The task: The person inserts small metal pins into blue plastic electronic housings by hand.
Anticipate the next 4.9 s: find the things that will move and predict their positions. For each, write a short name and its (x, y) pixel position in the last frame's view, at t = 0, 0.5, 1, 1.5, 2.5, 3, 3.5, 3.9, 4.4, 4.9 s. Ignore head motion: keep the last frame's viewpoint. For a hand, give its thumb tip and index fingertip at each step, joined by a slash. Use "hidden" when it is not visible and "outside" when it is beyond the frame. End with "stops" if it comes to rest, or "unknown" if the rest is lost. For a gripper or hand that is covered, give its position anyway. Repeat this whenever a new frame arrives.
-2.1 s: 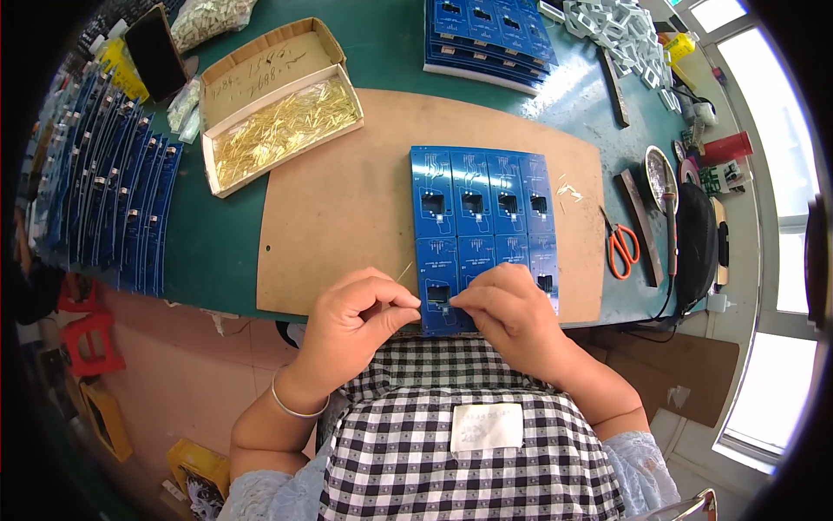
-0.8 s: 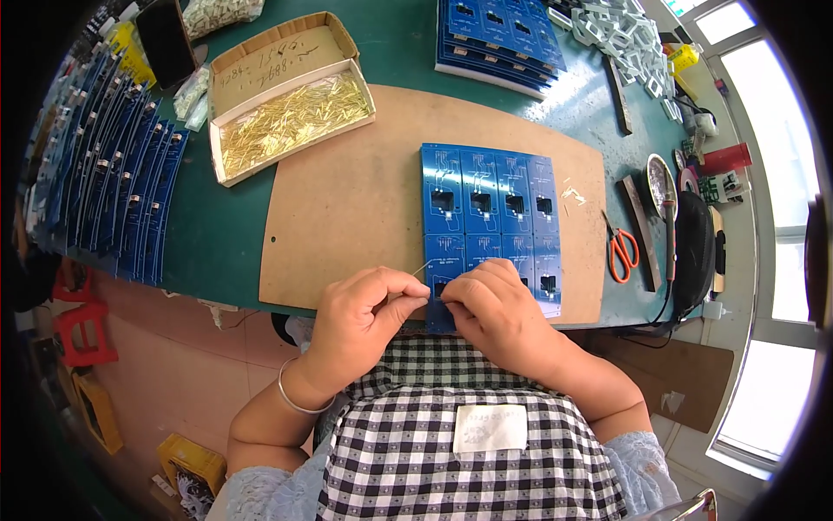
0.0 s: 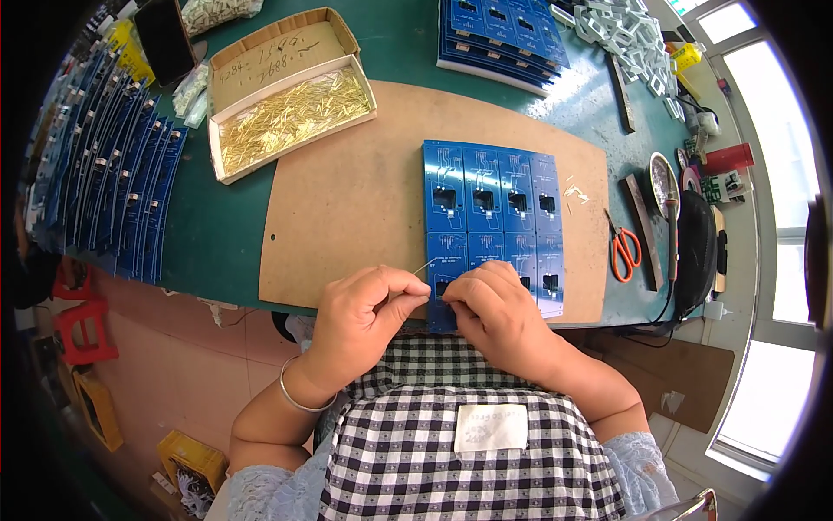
bunch of thin gold metal pins: (419, 277) (421, 277) (429, 265) (426, 261) (311, 223) (248, 203) (257, 157) (264, 130) (271, 104) (430, 290)
left hand: (421, 295)/(417, 288) (421, 295)/(423, 291) (435, 298)/(434, 291) (436, 298)/(433, 294) (395, 299)/(403, 284) (263, 229)/(281, 212) (257, 108)/(263, 96) (290, 102)/(298, 94) (281, 103)/(280, 100) (427, 300)/(425, 301)
right hand: (460, 314)/(445, 294) (462, 323)/(452, 306) (478, 325)/(476, 309) (466, 318)/(467, 301) (454, 299)/(453, 291) (463, 318)/(449, 299) (457, 327)/(448, 293) (456, 326)/(447, 293) (453, 326)/(445, 294) (450, 298)/(442, 285)

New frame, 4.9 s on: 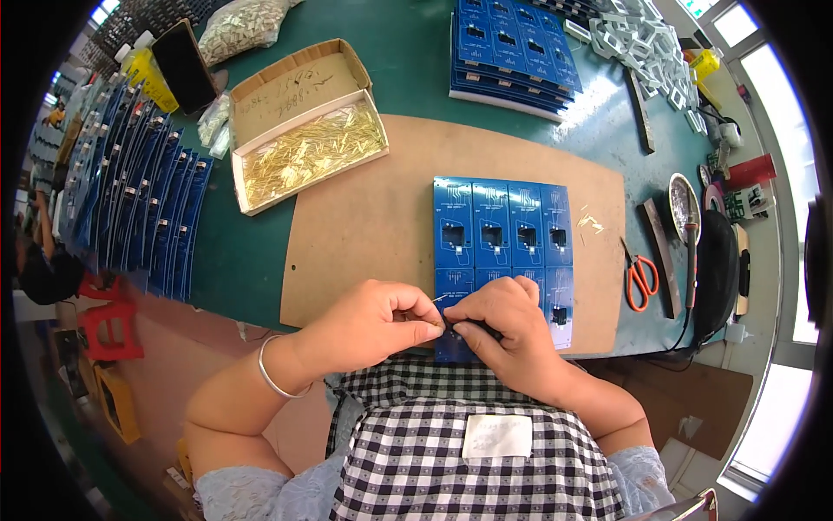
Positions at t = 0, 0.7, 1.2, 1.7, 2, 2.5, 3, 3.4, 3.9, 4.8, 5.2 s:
bunch of thin gold metal pins: (440, 319) (441, 316) (445, 314) (429, 303) (423, 302) (422, 302) (427, 307) (430, 304) (438, 311) (438, 309) (456, 321)
left hand: (436, 329)/(435, 329) (441, 327)/(440, 324) (445, 326)/(445, 322) (429, 317)/(436, 312) (425, 313)/(436, 304) (422, 314)/(435, 296) (426, 313)/(438, 300) (429, 313)/(446, 292) (438, 322)/(450, 295) (437, 319)/(445, 288) (456, 332)/(468, 296)
right hand: (458, 328)/(451, 315) (452, 324)/(457, 320) (454, 321)/(459, 318) (493, 290)/(489, 287) (473, 310)/(453, 301) (465, 309)/(450, 297) (463, 319)/(460, 310) (464, 322)/(462, 308) (468, 306)/(470, 302) (468, 330)/(466, 307) (468, 326)/(466, 319)

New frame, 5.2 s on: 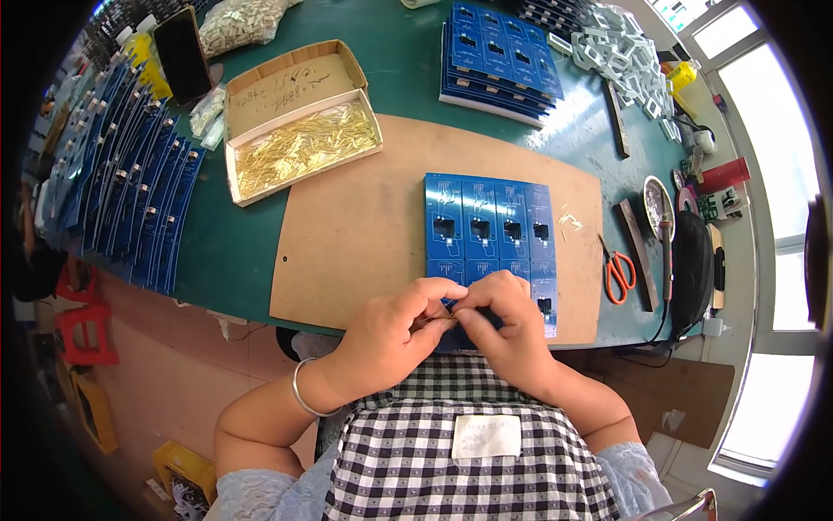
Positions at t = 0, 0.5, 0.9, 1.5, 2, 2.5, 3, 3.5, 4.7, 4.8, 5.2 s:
bunch of thin gold metal pins: (445, 313) (438, 306) (434, 305) (438, 304) (437, 305) (442, 308) (446, 313) (463, 342) (449, 319) stops
left hand: (444, 325)/(456, 288) (431, 315)/(435, 307) (427, 312)/(433, 304) (434, 311)/(440, 300) (433, 314)/(437, 310) (441, 320)/(444, 287) (447, 327)/(445, 292) (459, 350)/(461, 342) (450, 329)/(455, 319) (447, 327)/(451, 324) (450, 328)/(452, 326)
right hand: (455, 319)/(454, 311) (491, 313)/(481, 302) (492, 309)/(472, 293) (492, 305)/(473, 277) (488, 304)/(470, 276) (491, 313)/(484, 303) (472, 349)/(483, 297) (460, 308)/(463, 306) (521, 299)/(523, 299) stops

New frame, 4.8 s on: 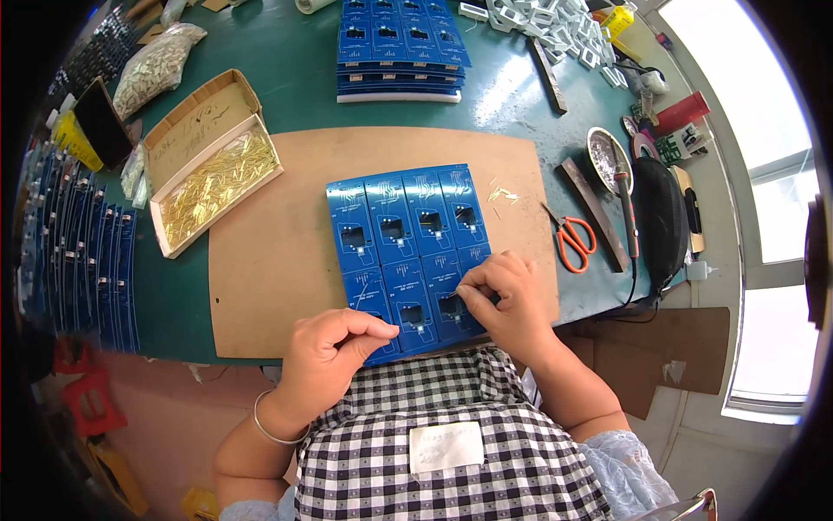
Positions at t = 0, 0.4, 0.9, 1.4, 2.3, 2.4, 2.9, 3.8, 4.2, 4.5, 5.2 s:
left hand: (384, 337)/(387, 333) (388, 337)/(389, 335) (390, 337)/(392, 335) (389, 333)/(391, 321) (386, 329)/(388, 322) (386, 330)/(388, 323) (386, 330)/(387, 321) (394, 329)/(392, 312) (400, 338)/(398, 322) (384, 334)/(383, 325) (369, 327)/(378, 312)
right hand: (462, 292)/(465, 292) (461, 293)/(463, 292) (459, 296)/(460, 291) (462, 306)/(455, 294) (459, 298)/(453, 289) (461, 297)/(453, 290) (458, 296)/(453, 290) (447, 314)/(445, 292) (416, 325)/(410, 324) (468, 286)/(457, 281) (429, 308)/(406, 288)

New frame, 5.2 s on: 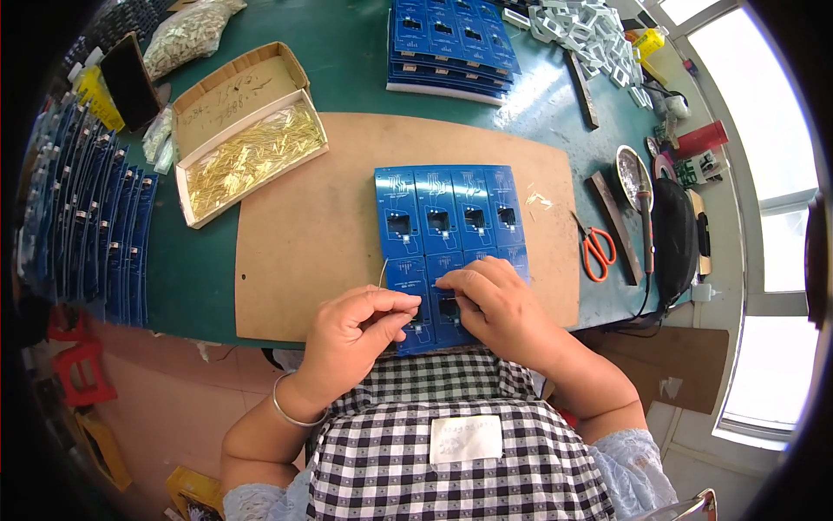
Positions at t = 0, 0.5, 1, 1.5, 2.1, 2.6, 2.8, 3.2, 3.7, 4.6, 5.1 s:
bunch of thin gold metal pins: (409, 309) (397, 292) (424, 297) (465, 298) (437, 279) (442, 292) (454, 294) (481, 331) (469, 333) (432, 282) (412, 289)
left hand: (403, 316)/(414, 302) (397, 300)/(399, 281) (422, 308)/(426, 284) (464, 310)/(473, 281) (430, 286)/(434, 280) (436, 301)/(443, 289) (447, 306)/(454, 295) (480, 339)/(481, 332) (470, 346)/(472, 339) (428, 300)/(429, 297) (405, 302)/(404, 298)
right hand: (462, 301)/(443, 280) (470, 309)/(459, 295) (462, 312)/(458, 296) (474, 309)/(481, 303) (504, 288)/(508, 282) (509, 296)/(507, 288) (513, 295)/(514, 286) (478, 343)/(492, 327) (474, 344)/(481, 335) (529, 291)/(532, 291) (512, 294)/(519, 290)

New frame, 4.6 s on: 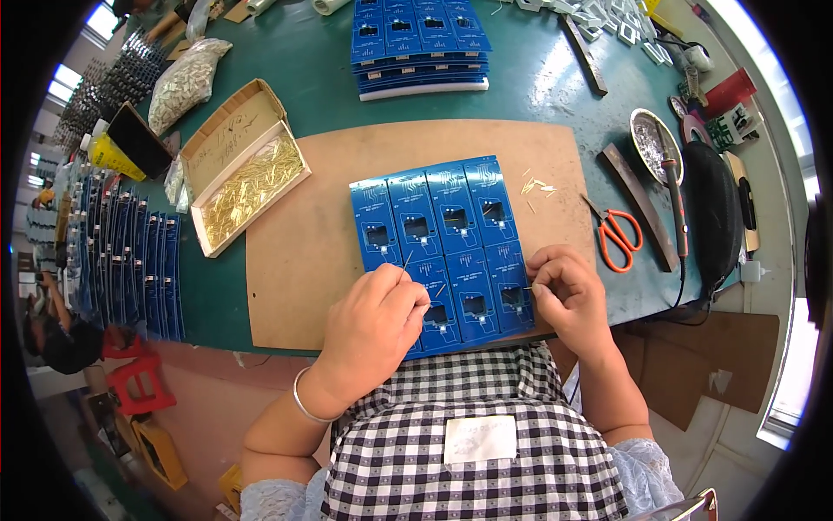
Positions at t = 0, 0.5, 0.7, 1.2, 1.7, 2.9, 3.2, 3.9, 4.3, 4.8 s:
bunch of thin gold metal pins: (422, 289) (401, 297) (414, 296) (409, 292) hidden hidden hidden hidden hidden hidden
left hand: (420, 307)/(417, 304) (396, 310)/(391, 307) (406, 306)/(409, 301) (403, 303)/(415, 293) (418, 309)/(434, 288) (403, 316)/(415, 258) (407, 312)/(423, 254) (407, 312)/(420, 259) (415, 307)/(438, 264) (410, 314)/(454, 278)
right hand: (539, 290)/(540, 290) (518, 294)/(523, 290) (519, 292)/(523, 288) (513, 293)/(512, 286) (524, 300)/(515, 283) (442, 304)/(450, 298) (455, 292)/(454, 279) (457, 284)/(455, 274) (559, 198)/(553, 178) (661, 227)/(651, 210)

